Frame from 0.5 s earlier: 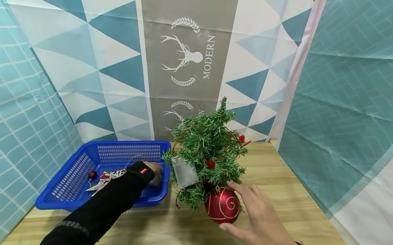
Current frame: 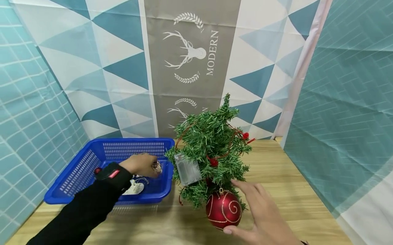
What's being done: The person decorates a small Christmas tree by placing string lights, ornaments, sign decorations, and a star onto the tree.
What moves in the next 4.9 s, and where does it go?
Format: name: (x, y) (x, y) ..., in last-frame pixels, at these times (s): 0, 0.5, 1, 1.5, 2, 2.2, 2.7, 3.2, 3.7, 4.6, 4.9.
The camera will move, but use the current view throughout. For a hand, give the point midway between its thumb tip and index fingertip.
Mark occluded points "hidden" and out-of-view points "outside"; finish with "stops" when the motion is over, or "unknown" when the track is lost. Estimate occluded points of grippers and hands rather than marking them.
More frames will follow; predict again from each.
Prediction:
rose-gold teardrop ornament: (157, 167) (144, 185) (174, 231) (179, 239) (181, 244) outside outside outside outside (194, 177) (193, 170)
left hand: (151, 174) (144, 190) (175, 236) outside outside outside outside outside (187, 228) (189, 158) (188, 146)
right hand: (223, 205) (227, 195) (201, 214) (207, 227) (196, 241) (195, 242) outside outside (203, 227) (208, 155) (207, 144)

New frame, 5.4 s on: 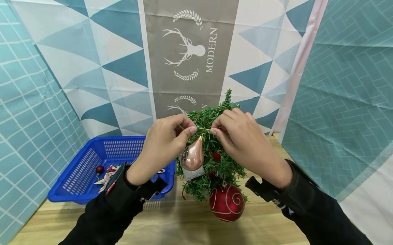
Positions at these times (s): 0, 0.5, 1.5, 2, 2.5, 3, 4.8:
rose-gold teardrop ornament: (193, 156) (193, 154) (192, 165) stops
left hand: (191, 131) (192, 127) (191, 139) (179, 141) unknown
right hand: (210, 132) (208, 131) (203, 136) (214, 140) (240, 147) (247, 155) (262, 175)

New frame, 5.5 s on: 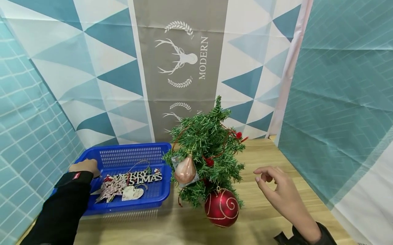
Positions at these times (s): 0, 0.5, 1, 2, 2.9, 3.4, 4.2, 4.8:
small dark red bauble: hidden hidden hidden (127, 177) (175, 211) (181, 226) outside (210, 219)
right hand: (253, 178) (245, 178) (244, 178) (240, 179) (216, 210) (200, 239) (201, 240) (203, 235)

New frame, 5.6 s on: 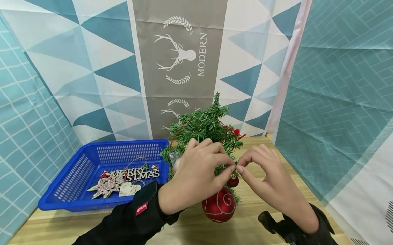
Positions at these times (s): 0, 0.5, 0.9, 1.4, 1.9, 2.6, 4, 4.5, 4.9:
left hand: (231, 170) (226, 161) (222, 162) (202, 163) (124, 165) (108, 164) unknown
right hand: (235, 170) (233, 160) (232, 159) (240, 163) (247, 184) (251, 193) (255, 196) stops

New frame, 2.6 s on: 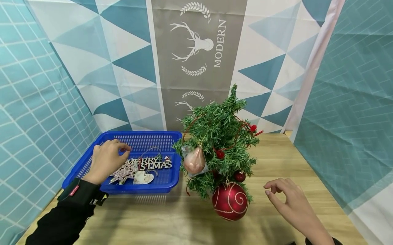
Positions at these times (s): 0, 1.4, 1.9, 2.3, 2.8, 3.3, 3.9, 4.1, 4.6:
small gold glitter bauble: hidden hidden hidden hidden hidden hidden (151, 180) (159, 184) (174, 193)
right hand: (264, 193) (268, 197) (269, 197) (266, 197) (265, 199) (261, 198) (260, 198) (258, 199) (255, 199)

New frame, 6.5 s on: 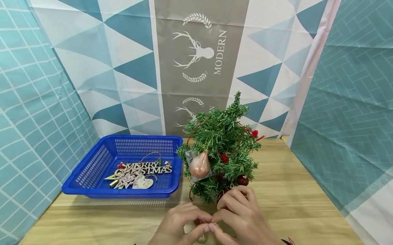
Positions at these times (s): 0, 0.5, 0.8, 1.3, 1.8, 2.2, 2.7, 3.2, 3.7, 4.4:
small gold glitter bauble: (201, 237) (207, 217) (204, 211) (202, 202) (203, 201) (200, 205) stops
left hand: (210, 227) (202, 204) (201, 197) (202, 190) (202, 185) (203, 189) (192, 193) (173, 202) (180, 209) (193, 210)
right hand: (209, 227) (211, 208) (212, 200) (214, 195) (216, 192) (215, 194) (225, 196) (257, 192) (262, 195) unknown

